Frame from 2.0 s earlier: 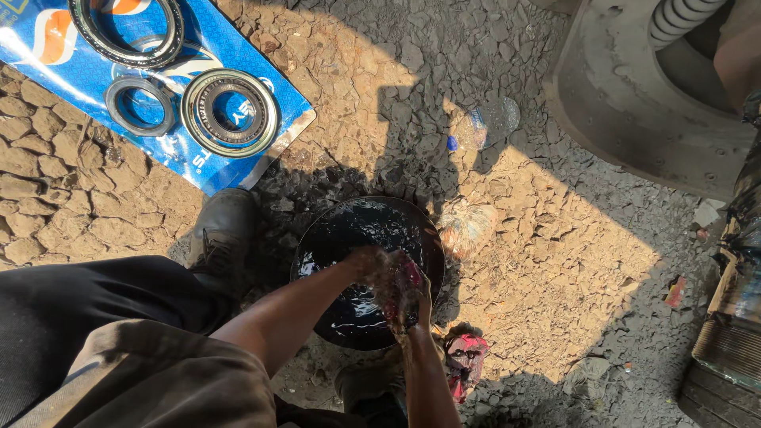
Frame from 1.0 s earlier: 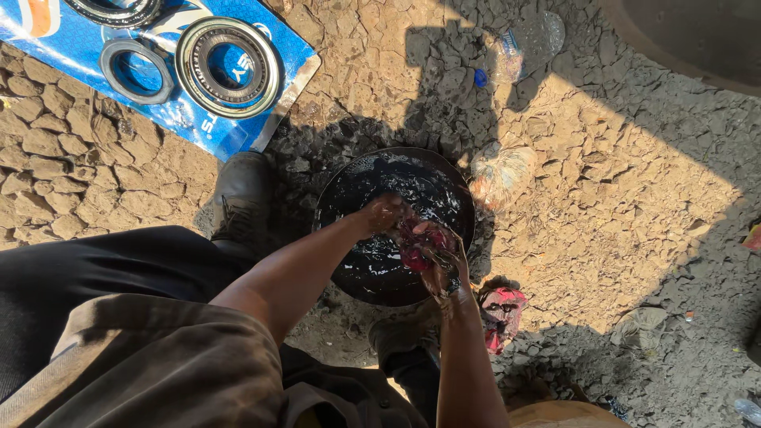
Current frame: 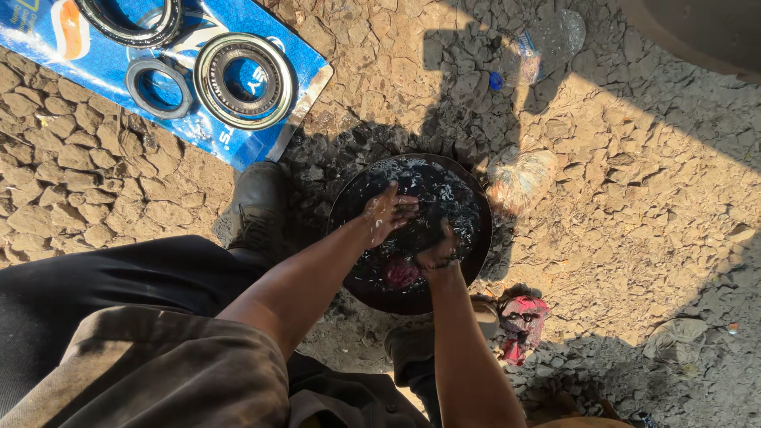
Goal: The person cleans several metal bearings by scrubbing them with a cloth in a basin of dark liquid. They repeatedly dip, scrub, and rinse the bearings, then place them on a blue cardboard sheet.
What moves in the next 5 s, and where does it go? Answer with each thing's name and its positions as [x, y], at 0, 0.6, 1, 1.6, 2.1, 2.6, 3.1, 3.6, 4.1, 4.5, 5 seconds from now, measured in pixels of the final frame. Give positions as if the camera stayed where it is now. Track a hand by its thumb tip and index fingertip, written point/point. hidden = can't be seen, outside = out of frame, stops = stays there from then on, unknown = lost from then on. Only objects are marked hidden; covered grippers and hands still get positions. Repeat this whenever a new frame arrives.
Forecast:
wet dark red cloth: [400, 272] [400, 272] [400, 272] [400, 272] [400, 272] [400, 272] [406, 249] [382, 273] [403, 242] [433, 230] [422, 215]
left hand: [396, 183]/[417, 199] [403, 205]/[409, 218] [412, 216]/[414, 215] [431, 215]/[430, 214] [433, 198]/[426, 218] [435, 225]/[432, 232] [257, 69]/[254, 72] [335, 149]/[336, 139] [392, 211]/[383, 217] [396, 189]/[393, 187] [406, 195]/[407, 206]
right hand: [448, 214]/[428, 210] [463, 232]/[451, 227] [445, 224]/[429, 220] [427, 226]/[433, 223] [441, 231]/[442, 225] [440, 234]/[443, 228] [372, 260]/[387, 233] [368, 261]/[375, 260] [431, 237]/[421, 224] [426, 238]/[440, 228] [424, 223]/[427, 213]

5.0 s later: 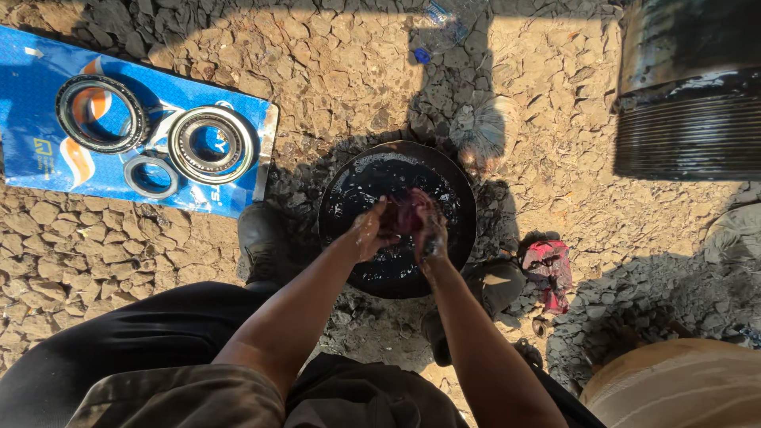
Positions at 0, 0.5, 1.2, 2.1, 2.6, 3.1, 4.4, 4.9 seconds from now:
wet dark red cloth: [407, 212] [400, 224] [417, 242] [416, 235] [419, 245] [423, 223] [403, 323] [398, 274]
tapered roller bearing: [101, 113] [101, 113] [101, 113] [101, 113] [101, 113] [25, 126] [288, 326] [413, 315]
left hand: [383, 200]/[392, 209] [387, 202]/[406, 214] [245, 121]/[221, 105] [218, 183]/[204, 198] [185, 154]/[192, 162] [103, 144]/[81, 151] [286, 287]/[296, 254] [387, 351]/[404, 300]
right hand: [417, 219]/[419, 209] [398, 231]/[402, 214] [421, 231]/[414, 227] [414, 232]/[416, 218] [417, 243]/[418, 228] [412, 228]/[439, 206] [369, 275]/[387, 225] [434, 267]/[434, 238]

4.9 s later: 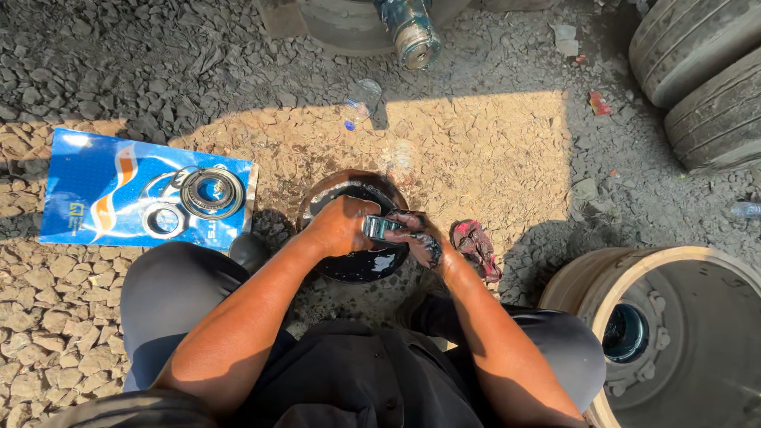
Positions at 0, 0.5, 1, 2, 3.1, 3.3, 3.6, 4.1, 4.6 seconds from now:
wet dark red cloth: [370, 246] [365, 243] [382, 218] [381, 218] [388, 201] [400, 211] [406, 222] [393, 207] [399, 207]
tapered roller bearing: [383, 228] [342, 240] [349, 217] [386, 239] [409, 237] [393, 238] [404, 245] [373, 233] [375, 244]
left hand: [369, 246]/[376, 211] [357, 250]/[341, 237] [364, 225]/[347, 229] [385, 256]/[382, 241] [397, 262]/[388, 231] [393, 258]/[378, 228] [393, 252]/[383, 223] [384, 257]/[380, 251] [377, 261]/[370, 251]
right hand: [394, 229]/[392, 215] [374, 249]/[379, 241] [358, 228]/[367, 204] [409, 221]/[392, 222] [409, 202]/[392, 194] [412, 211]/[397, 207] [405, 216]/[392, 202] [398, 208]/[379, 211] [409, 247]/[392, 208]

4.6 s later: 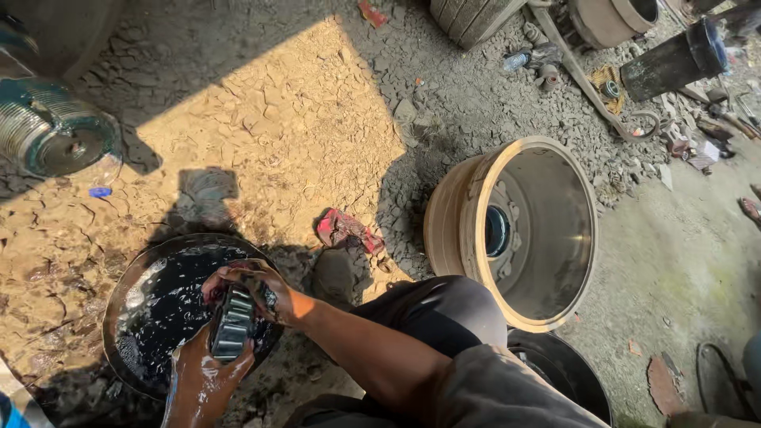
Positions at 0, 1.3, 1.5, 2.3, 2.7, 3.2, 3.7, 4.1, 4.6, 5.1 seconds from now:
wet dark red cloth: [226, 285] [296, 281] [286, 326] [234, 281] [228, 323] [211, 337] [258, 305] [257, 296] [233, 264] [233, 264]
tapered roller bearing: [233, 322] [284, 298] [301, 311] [251, 299] [240, 319] [218, 340] [201, 286] [170, 284] [216, 280] [218, 288]
left hand: [248, 345]/[232, 337] [306, 324]/[287, 309] [301, 318]/[292, 302] [262, 322]/[241, 295] [257, 311]/[234, 302] [244, 322]/[228, 306] [232, 308]/[213, 282] [191, 279]/[186, 279] [173, 276]/[190, 289] [179, 283]/[196, 292]
right hand: [273, 322]/[219, 285] [240, 251]/[209, 261] [179, 257]/[154, 263] [248, 255]/[232, 264] [231, 308]/[212, 297] [228, 307]/[214, 297] [242, 283]/[222, 293] [254, 281]/[254, 285] [249, 292]/[227, 265] [238, 269]/[236, 256]

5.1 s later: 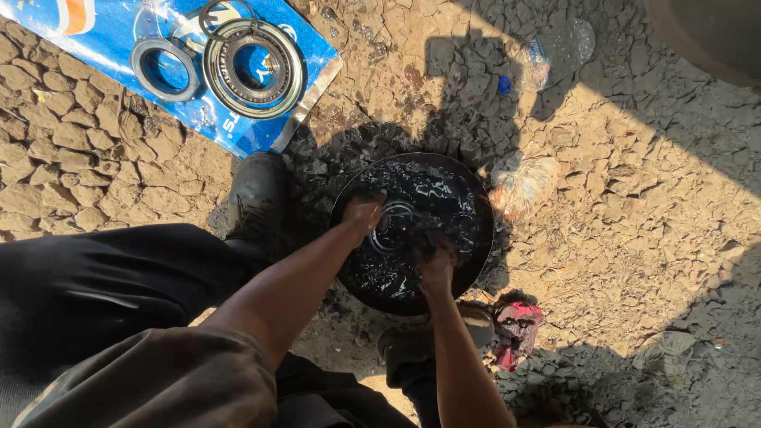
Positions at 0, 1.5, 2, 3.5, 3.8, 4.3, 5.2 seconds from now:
wet dark red cloth: [430, 244] hidden hidden [413, 266] [413, 266] [417, 263] [426, 259]
tapered roller bearing: [394, 227] [401, 228] [405, 234] [410, 223] [410, 237] [415, 232] [406, 235]
left hand: [390, 193]/[382, 204] [400, 196]/[389, 211] [405, 196]/[391, 211] [406, 205]/[406, 212] [412, 207]/[401, 215] [419, 201]/[405, 213] [394, 204]/[386, 218]
right hand: [423, 245]/[433, 234] [423, 222]/[426, 219] [419, 218]/[419, 218] [434, 232]/[433, 231] [429, 245]/[429, 236] [410, 264]/[413, 259] [466, 267]/[459, 257]

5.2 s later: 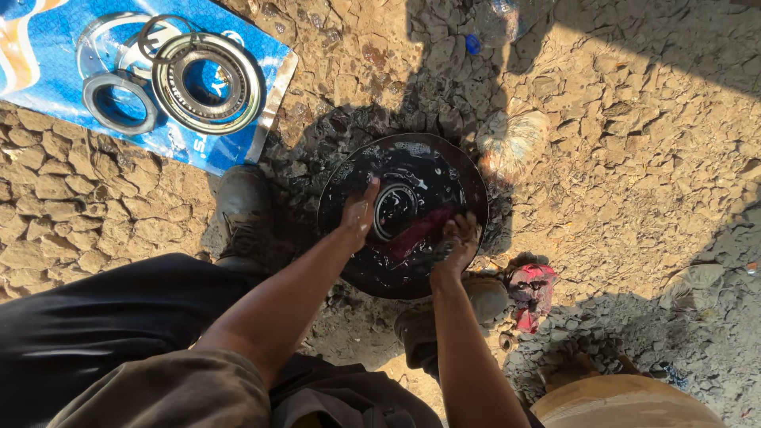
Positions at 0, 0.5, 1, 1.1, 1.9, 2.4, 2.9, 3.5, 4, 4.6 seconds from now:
wet dark red cloth: [420, 232] [444, 213] [390, 192] [406, 183] [437, 236] [447, 227] [461, 215] [410, 211] [406, 202] [408, 224]
tapered roller bearing: [396, 212] [393, 208] [378, 210] [394, 208] [410, 236] [429, 199] [392, 217] [380, 223] [381, 219] [381, 228]
left hand: [377, 183]/[374, 198] [369, 181]/[365, 192] [383, 171]/[392, 192] [384, 175]/[390, 194] [382, 225]/[419, 210] [439, 217]/[413, 208] [376, 180]/[373, 198] [372, 182]/[369, 197] [376, 181]/[372, 194] [381, 182]/[371, 206]
right hand: [462, 233]/[454, 224] [420, 238]/[446, 212] [399, 203]/[396, 190] [404, 194]/[410, 180] [431, 249]/[443, 231] [464, 212]/[460, 196] [435, 219]/[443, 201] [403, 202]/[403, 197] [397, 195]/[396, 188] [406, 215]/[400, 198]

